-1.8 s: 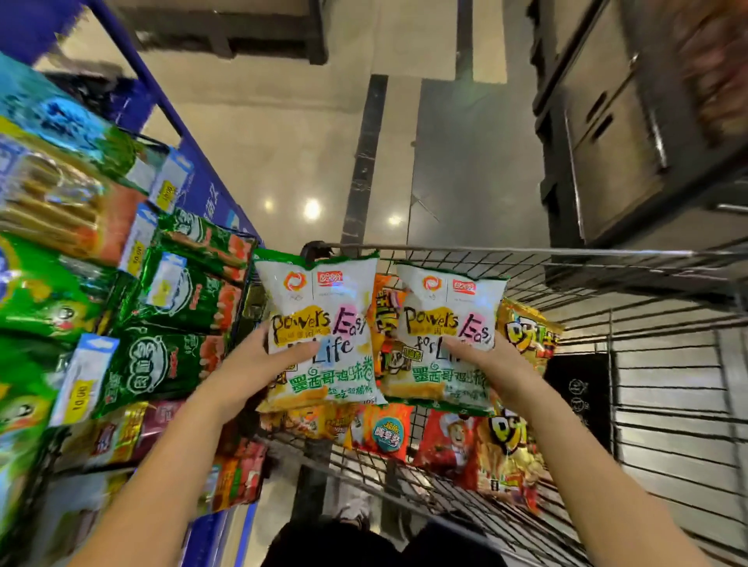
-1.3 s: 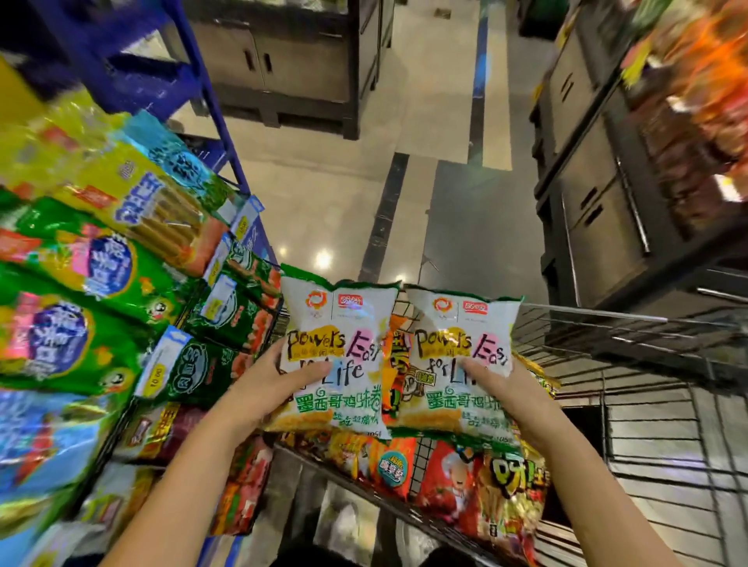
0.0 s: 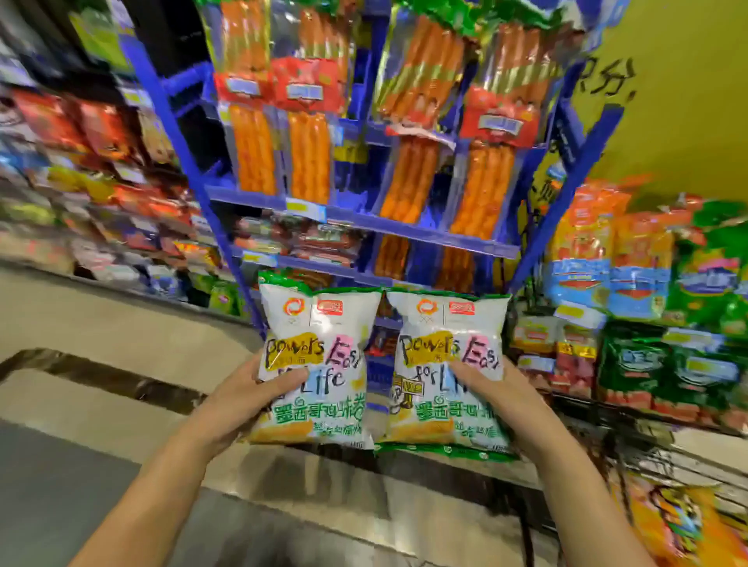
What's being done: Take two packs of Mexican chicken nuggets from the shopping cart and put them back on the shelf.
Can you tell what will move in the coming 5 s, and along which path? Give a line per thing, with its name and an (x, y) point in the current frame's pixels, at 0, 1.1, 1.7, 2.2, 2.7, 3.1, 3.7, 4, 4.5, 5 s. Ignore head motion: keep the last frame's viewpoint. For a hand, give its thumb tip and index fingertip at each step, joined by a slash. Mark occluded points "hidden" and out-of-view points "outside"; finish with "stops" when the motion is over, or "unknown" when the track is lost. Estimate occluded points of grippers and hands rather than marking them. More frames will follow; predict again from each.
white and green chicken snack bag: (316, 362) outside outside outside outside outside outside outside outside outside
white and green chicken snack bag: (448, 372) outside outside outside outside outside outside outside outside outside
left hand: (312, 373)/(309, 354) outside outside outside outside outside outside outside outside outside
right hand: (449, 363)/(447, 347) outside outside outside outside outside outside outside outside outside

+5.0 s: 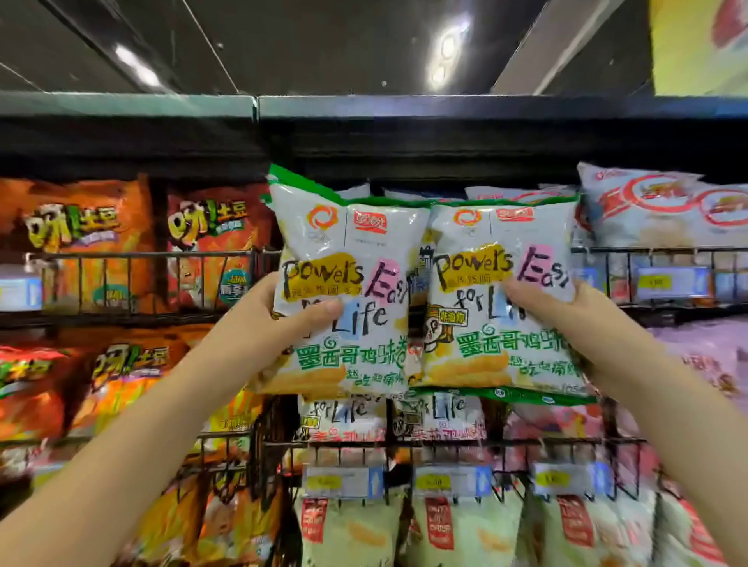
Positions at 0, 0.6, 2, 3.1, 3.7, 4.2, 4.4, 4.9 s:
white and green chicken snack bag: (345, 290) (325, 238) (326, 247) (331, 133) (330, 176) (336, 210) (336, 215) (331, 237)
white and green chicken snack bag: (500, 297) (487, 195) (447, 241) stops
left hand: (340, 291)/(329, 278) (323, 242)/(315, 234) (326, 256)/(314, 239) (306, 148)/(293, 122) (307, 194)/(287, 158) (309, 210)/(287, 184) (310, 220)/(289, 190) (311, 237)/(293, 225)
right hand: (512, 284)/(524, 276) (490, 182)/(488, 170) (440, 236)/(461, 233) (354, 146)/(386, 115) (347, 198)/(366, 189) (350, 213)/(381, 201) (349, 221)/(380, 210) (347, 236)/(377, 227)

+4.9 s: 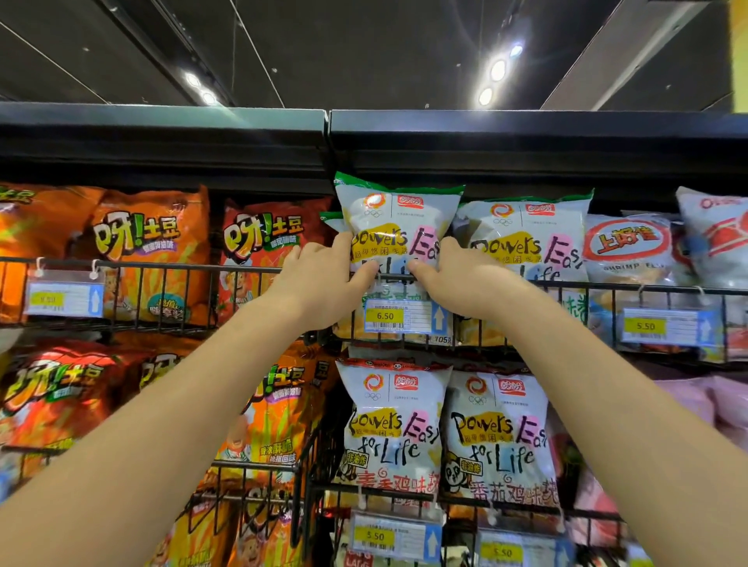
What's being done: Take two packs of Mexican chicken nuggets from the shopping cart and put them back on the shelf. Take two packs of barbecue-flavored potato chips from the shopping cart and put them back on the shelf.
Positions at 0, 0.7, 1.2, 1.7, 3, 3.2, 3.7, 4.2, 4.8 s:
left hand: (375, 259)/(353, 244) (537, 411)/(517, 334) outside unknown
right hand: (413, 258)/(442, 250) (590, 441)/(605, 369) outside unknown

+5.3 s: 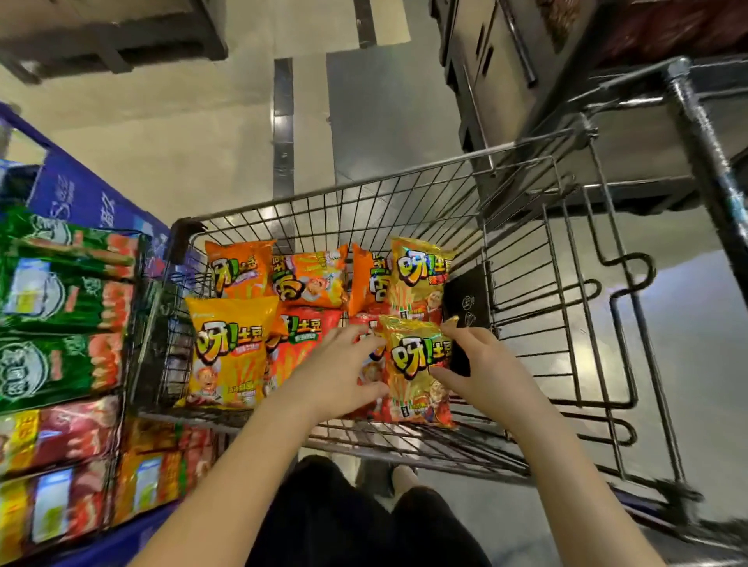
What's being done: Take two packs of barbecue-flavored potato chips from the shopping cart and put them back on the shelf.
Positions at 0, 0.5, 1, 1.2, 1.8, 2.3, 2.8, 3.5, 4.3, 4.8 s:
gold potato chip bag: (417, 369) (416, 369) (411, 364) (388, 349) (340, 313) (332, 304) (315, 293) (235, 260) (117, 442) outside
gold potato chip bag: (418, 279) (418, 279) (418, 279) (418, 279) (417, 286) (408, 287) (409, 284) (376, 252) (274, 313) outside
left hand: (391, 386)/(388, 335) (420, 385)/(390, 357) (413, 374)/(399, 358) (393, 350)/(380, 339) (334, 304)/(325, 300) (329, 296)/(320, 292) (309, 284)/(303, 282) (182, 252)/(209, 232) (62, 502)/(92, 432) outside
right hand: (430, 366)/(442, 318) (429, 350)/(438, 317) (440, 330)/(444, 310) (442, 316)/(450, 300) (420, 284)/(438, 289) (392, 290)/(434, 292) (389, 280)/(427, 280) (366, 252)/(385, 240) (258, 309)/(281, 261) outside

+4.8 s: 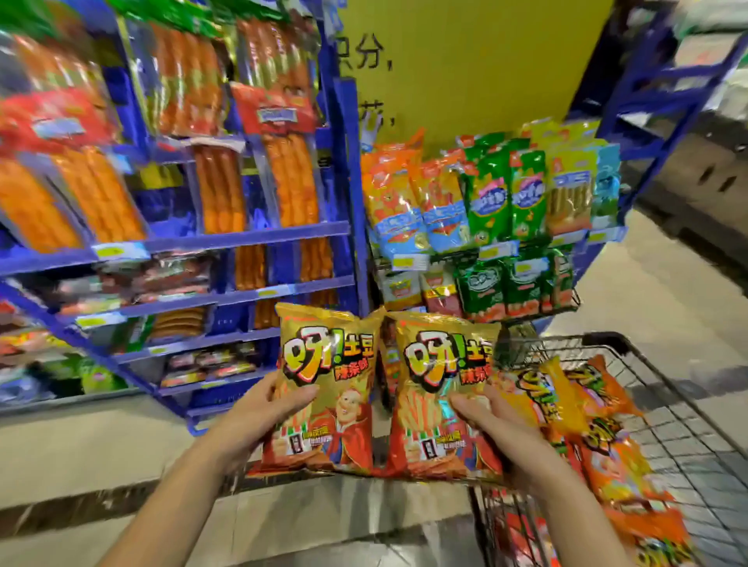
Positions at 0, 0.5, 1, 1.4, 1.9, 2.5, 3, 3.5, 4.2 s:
gold potato chip bag: (324, 392) outside outside outside outside hidden hidden hidden outside
gold potato chip bag: (444, 396) (65, 483) outside outside outside hidden hidden outside outside
left hand: (324, 396)/(316, 375) outside outside outside unknown
right hand: (452, 395)/(464, 374) (41, 502)/(121, 446) outside outside outside unknown

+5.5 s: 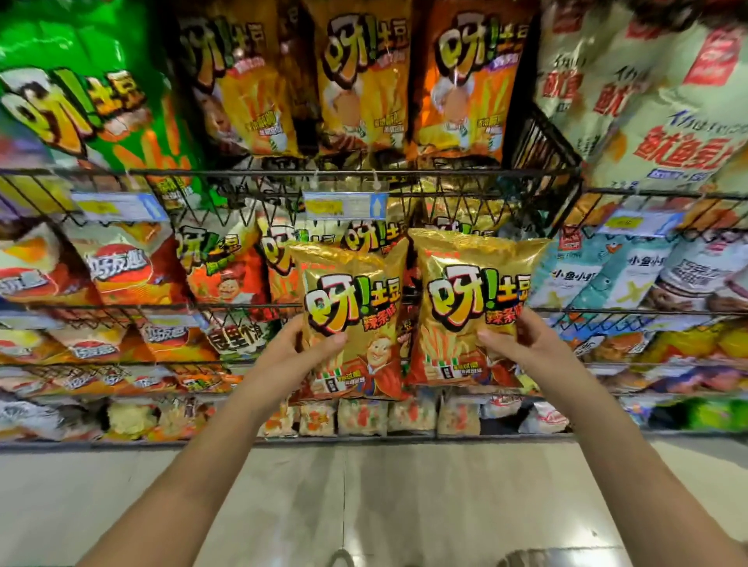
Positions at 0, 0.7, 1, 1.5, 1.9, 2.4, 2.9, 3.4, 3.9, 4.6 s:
gold potato chip bag: (351, 321) (353, 303) (354, 306) (358, 305) (362, 297) (365, 303) (382, 266) (384, 258) (377, 260) (375, 261)
gold potato chip bag: (472, 310) (503, 256) (504, 257) (472, 259) (471, 265) (470, 269) (480, 266) stops
left hand: (349, 331)/(336, 312) (351, 318)/(337, 306) (348, 326)/(344, 312) (355, 325)/(350, 307) (359, 319)/(352, 300) (364, 327)/(353, 306) (383, 302)/(358, 269) (366, 288)/(356, 257) (362, 285)/(353, 265) (364, 283)/(350, 283)
right hand: (479, 333)/(483, 309) (486, 295)/(497, 274) (478, 286)/(495, 279) (468, 287)/(477, 267) (464, 288)/(490, 296) (468, 298)/(485, 283) (406, 312)/(422, 277) (404, 289)/(419, 267) (395, 285)/(418, 261) (391, 290)/(416, 284)

